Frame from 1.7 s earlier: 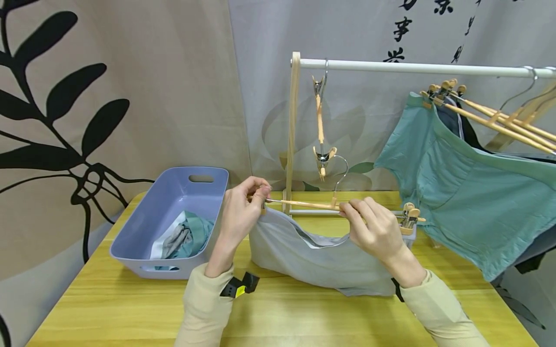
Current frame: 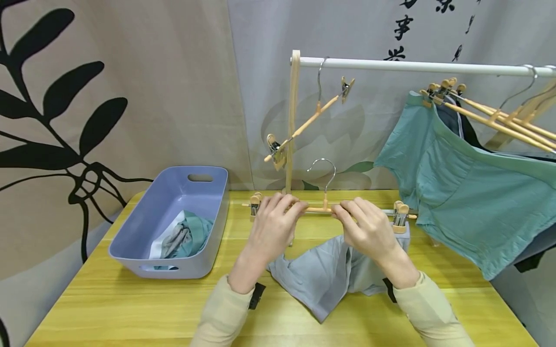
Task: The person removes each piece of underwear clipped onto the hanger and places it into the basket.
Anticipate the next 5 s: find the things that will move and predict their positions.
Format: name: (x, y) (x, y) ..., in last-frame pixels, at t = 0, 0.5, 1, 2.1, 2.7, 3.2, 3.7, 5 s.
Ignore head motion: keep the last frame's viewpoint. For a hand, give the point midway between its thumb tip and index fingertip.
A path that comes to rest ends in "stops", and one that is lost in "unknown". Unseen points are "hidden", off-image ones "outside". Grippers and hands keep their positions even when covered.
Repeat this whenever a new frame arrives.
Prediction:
light gray underwear: (330, 272) (333, 269) (343, 265) (346, 267) (346, 267) (346, 270) (337, 279) (337, 279)
right hand: (328, 209) (341, 208) (383, 204) (387, 203) (387, 202) (387, 202) (387, 202) (346, 217)

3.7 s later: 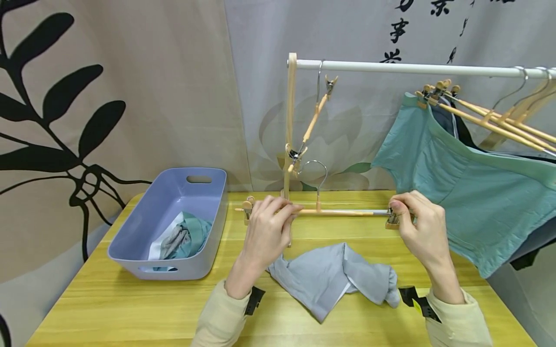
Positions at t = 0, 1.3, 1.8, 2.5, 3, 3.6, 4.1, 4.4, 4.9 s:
light gray underwear: (330, 276) (330, 276) (330, 276) (344, 278) (322, 270) (240, 204) (178, 200) (180, 217) (190, 229)
wooden clip hanger: (318, 211) (324, 212) (331, 208) (334, 207) (338, 206) (342, 206) (344, 206) stops
left hand: (294, 211) (301, 213) (338, 258) (335, 277) (305, 258) (222, 203) (148, 197) (147, 204) (162, 205)
right hand: (383, 202) (343, 216) (350, 214) (352, 213) (356, 210) (359, 210) stops

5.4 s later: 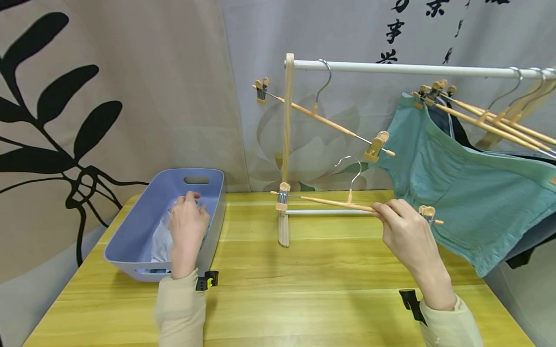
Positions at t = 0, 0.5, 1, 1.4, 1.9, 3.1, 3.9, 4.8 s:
light gray underwear: (163, 239) (178, 234) stops
wooden clip hanger: (349, 204) (354, 203) (363, 198) (368, 198) (379, 184) (360, 106) (339, 118) (339, 118)
left hand: (196, 201) (239, 190) (275, 178) (282, 169) stops
right hand: (367, 209) (372, 208) (381, 206) (386, 206) (398, 193) (387, 111) (355, 120) (444, 105)

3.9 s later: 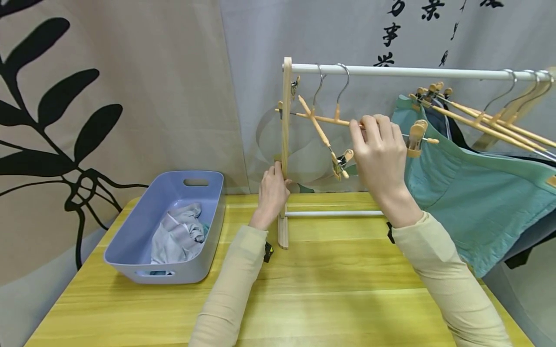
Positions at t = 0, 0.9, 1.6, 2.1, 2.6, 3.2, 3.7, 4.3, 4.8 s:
teal underwear: (457, 192) (457, 192) (452, 189) (448, 186) (441, 183) (424, 190) (408, 197) (390, 207) (374, 221)
wooden clip hanger: (478, 124) hidden (478, 125) (480, 120) (476, 119) (459, 127) (437, 138) (414, 156) (394, 168)
right hand: (352, 122) (439, 107) (498, 132) (496, 127) (490, 125) (472, 133) (451, 144) (427, 160) (407, 173)

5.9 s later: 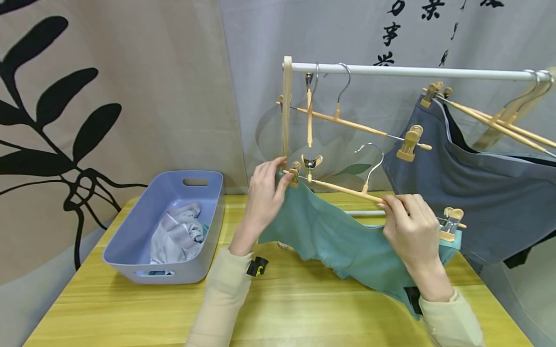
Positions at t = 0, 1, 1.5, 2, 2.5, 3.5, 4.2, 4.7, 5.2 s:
teal underwear: (349, 241) (334, 251) (333, 251) (332, 251) (327, 256) (363, 274) (369, 273) stops
wooden clip hanger: (364, 194) (349, 205) (347, 205) (345, 205) (343, 205) (333, 208) (322, 210) (319, 211) (318, 211)
left hand: (286, 166) (277, 194) (275, 196) (273, 198) (270, 197) (302, 205) (294, 211) stops
right hand: (380, 197) (363, 203) unknown

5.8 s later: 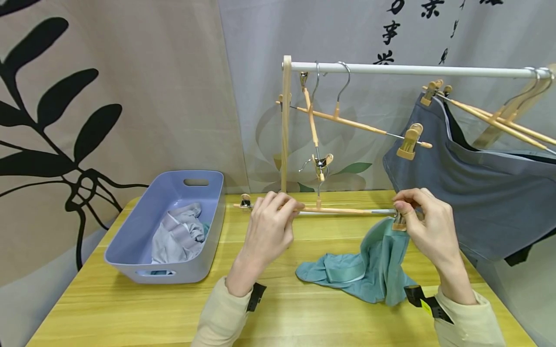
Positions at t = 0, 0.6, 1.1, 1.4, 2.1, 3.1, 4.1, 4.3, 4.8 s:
teal underwear: (372, 269) (372, 269) (374, 272) (374, 273) (369, 287) (369, 287) (373, 292) (367, 295) (305, 249)
wooden clip hanger: (319, 209) (318, 210) (319, 210) (319, 210) (318, 210) (336, 209) (346, 205) (348, 205) (355, 202)
left hand: (294, 210) (293, 211) (295, 211) (295, 211) (293, 212) (321, 221) (366, 282) (349, 281) (288, 234)
right hand: (390, 202) (391, 200) (393, 200) (393, 200) (387, 198) (357, 213) (367, 209) (370, 209) (376, 208)

